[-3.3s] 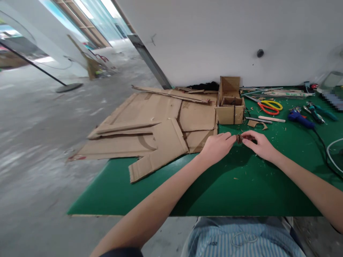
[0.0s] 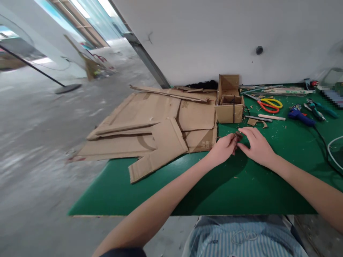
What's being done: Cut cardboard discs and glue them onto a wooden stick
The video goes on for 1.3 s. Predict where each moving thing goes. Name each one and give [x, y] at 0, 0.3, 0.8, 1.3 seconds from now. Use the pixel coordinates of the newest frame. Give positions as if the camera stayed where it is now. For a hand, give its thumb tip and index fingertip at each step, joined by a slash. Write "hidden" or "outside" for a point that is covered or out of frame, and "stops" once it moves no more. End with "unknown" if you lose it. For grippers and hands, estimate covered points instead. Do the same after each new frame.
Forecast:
left hand: [237, 139]/[237, 145] [238, 136]/[237, 144] [242, 136]/[239, 145] [242, 135]/[240, 143]
right hand: [240, 143]/[237, 131] [241, 139]/[238, 132] [245, 138]/[240, 133] [245, 136]/[241, 133]

